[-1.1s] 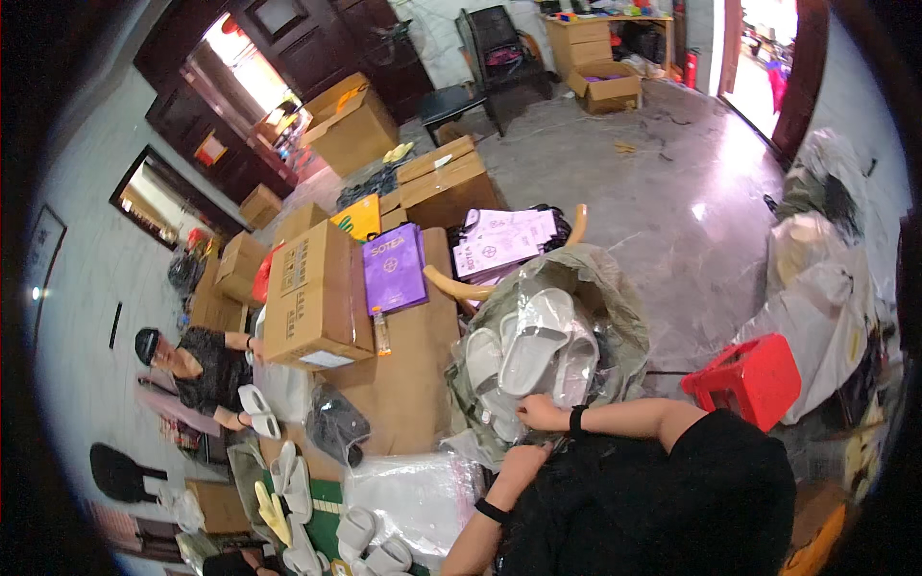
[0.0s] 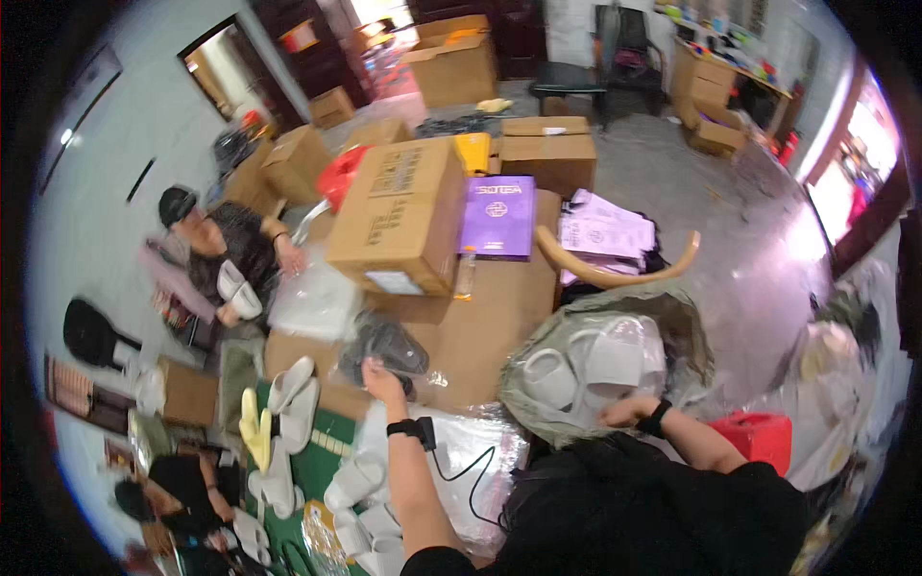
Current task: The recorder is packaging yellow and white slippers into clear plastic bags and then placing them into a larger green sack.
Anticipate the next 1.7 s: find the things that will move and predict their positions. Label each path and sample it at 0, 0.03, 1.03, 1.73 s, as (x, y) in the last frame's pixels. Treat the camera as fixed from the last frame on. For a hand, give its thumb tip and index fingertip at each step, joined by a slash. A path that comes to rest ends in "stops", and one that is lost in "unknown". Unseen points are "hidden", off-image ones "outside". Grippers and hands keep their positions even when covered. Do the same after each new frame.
black slippers in clear plastic bag: (386, 353) (398, 348) (660, 345) (661, 333)
large green sack: (605, 363) (612, 362) (640, 361) (648, 346)
left hand: (378, 366)/(379, 368) (380, 349)/(384, 350) (656, 363)/(652, 366) (640, 341)/(635, 334)
right hand: (604, 429)/(606, 431) (599, 425)/(601, 428) (698, 287)/(697, 287) (705, 283)/(702, 288)

